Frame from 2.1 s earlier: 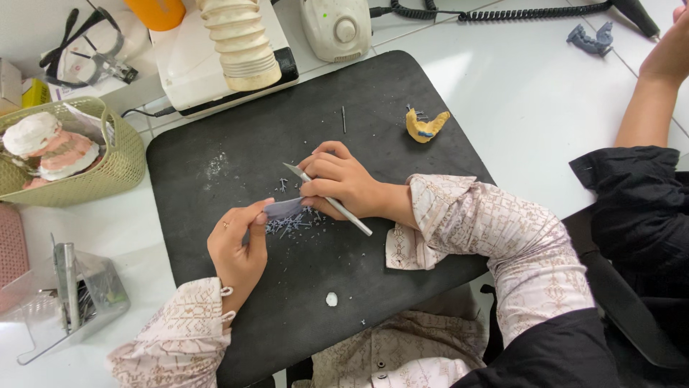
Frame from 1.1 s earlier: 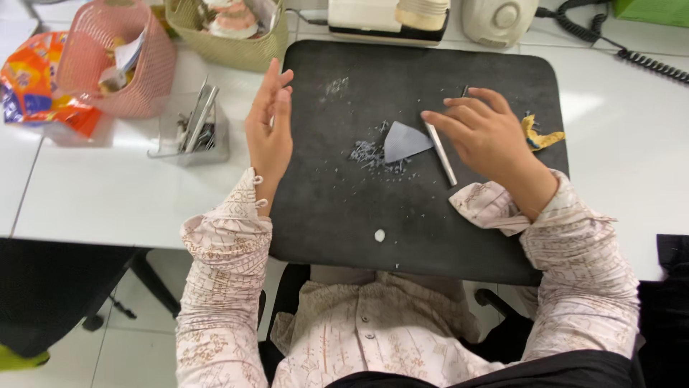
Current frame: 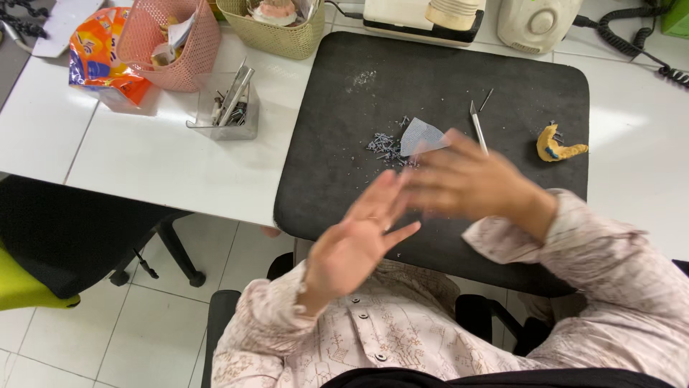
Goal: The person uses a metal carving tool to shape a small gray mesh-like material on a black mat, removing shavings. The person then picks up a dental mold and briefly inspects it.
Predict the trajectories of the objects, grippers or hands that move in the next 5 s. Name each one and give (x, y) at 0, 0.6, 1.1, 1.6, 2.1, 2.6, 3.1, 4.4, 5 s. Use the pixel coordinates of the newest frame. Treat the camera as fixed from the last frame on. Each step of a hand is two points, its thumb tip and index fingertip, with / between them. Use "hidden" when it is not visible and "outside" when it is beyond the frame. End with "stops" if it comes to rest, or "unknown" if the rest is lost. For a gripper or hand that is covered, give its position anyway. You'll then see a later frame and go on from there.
dental mold on brass articulator: (273, 11) (273, 11) outside outside outside (234, 127) (204, 217) (515, 197) (580, 340)
left hand: (352, 217)/(388, 182) (269, 188)/(249, 167) (274, 185)/(250, 165) (286, 183)/(264, 162) (287, 186)/(266, 164) (253, 209)/(198, 170) (209, 241)/(221, 192) (485, 200)/(522, 211) (554, 308)/(592, 353)
right hand: (427, 195)/(400, 172) (411, 99)/(404, 73) (272, 25)/outside (276, 14)/outside outside (262, 159)/(209, 84) (245, 244)/(164, 198) (481, 233)/(561, 159) (600, 363)/(675, 334)

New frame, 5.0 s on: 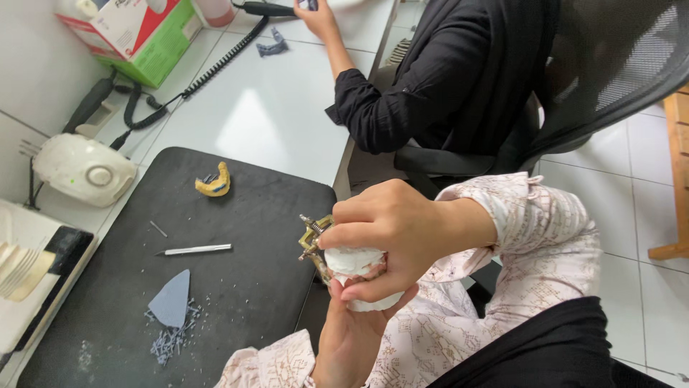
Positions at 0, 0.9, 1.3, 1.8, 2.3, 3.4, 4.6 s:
dental mold on brass articulator: (353, 269) (322, 268) (216, 266) (99, 352) outside outside outside
left hand: (330, 276)/(372, 255) (304, 279)/(338, 249) (159, 292)/(216, 231) (76, 368)/(125, 316) outside outside outside
right hand: (344, 293)/(325, 242) (310, 280)/(293, 243) (212, 287)/(173, 244) outside/(21, 362) (110, 340)/(92, 329) (149, 314)/(144, 310) (160, 303)/(158, 295)

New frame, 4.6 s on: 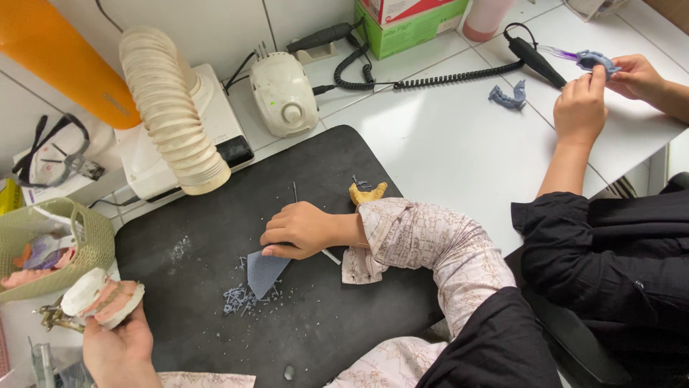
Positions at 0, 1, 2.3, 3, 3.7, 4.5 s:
dental mold on brass articulator: (101, 301) (118, 268) outside outside outside outside
left hand: (89, 314)/(93, 291) (96, 290)/(116, 265) outside outside outside outside
right hand: (268, 256)/(269, 245) (197, 284)/(167, 271) outside outside outside outside

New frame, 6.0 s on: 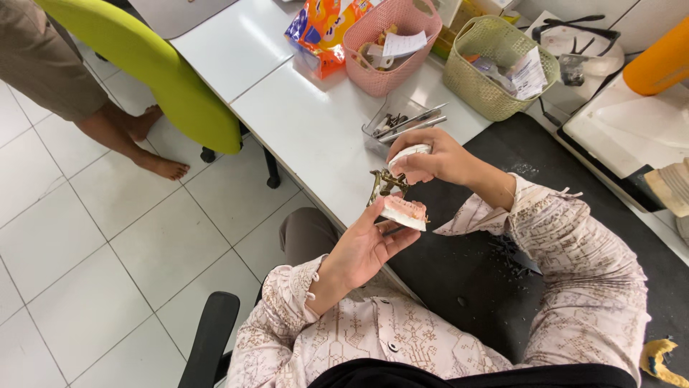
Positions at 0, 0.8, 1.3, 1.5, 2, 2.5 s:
dental mold on brass articulator: (404, 192) (401, 192) (397, 192) (397, 192) (386, 176) (366, 173)
left hand: (377, 197)/(402, 197) (378, 201)/(388, 182) (375, 198)/(387, 180) (373, 198)/(387, 180) (361, 192)/(371, 172) (346, 185)/(357, 169)
right hand: (398, 160)/(391, 162) (399, 186)/(393, 159) (415, 181)/(387, 158) (419, 180)/(386, 157) (437, 171)/(404, 137) (403, 227)/(402, 214)

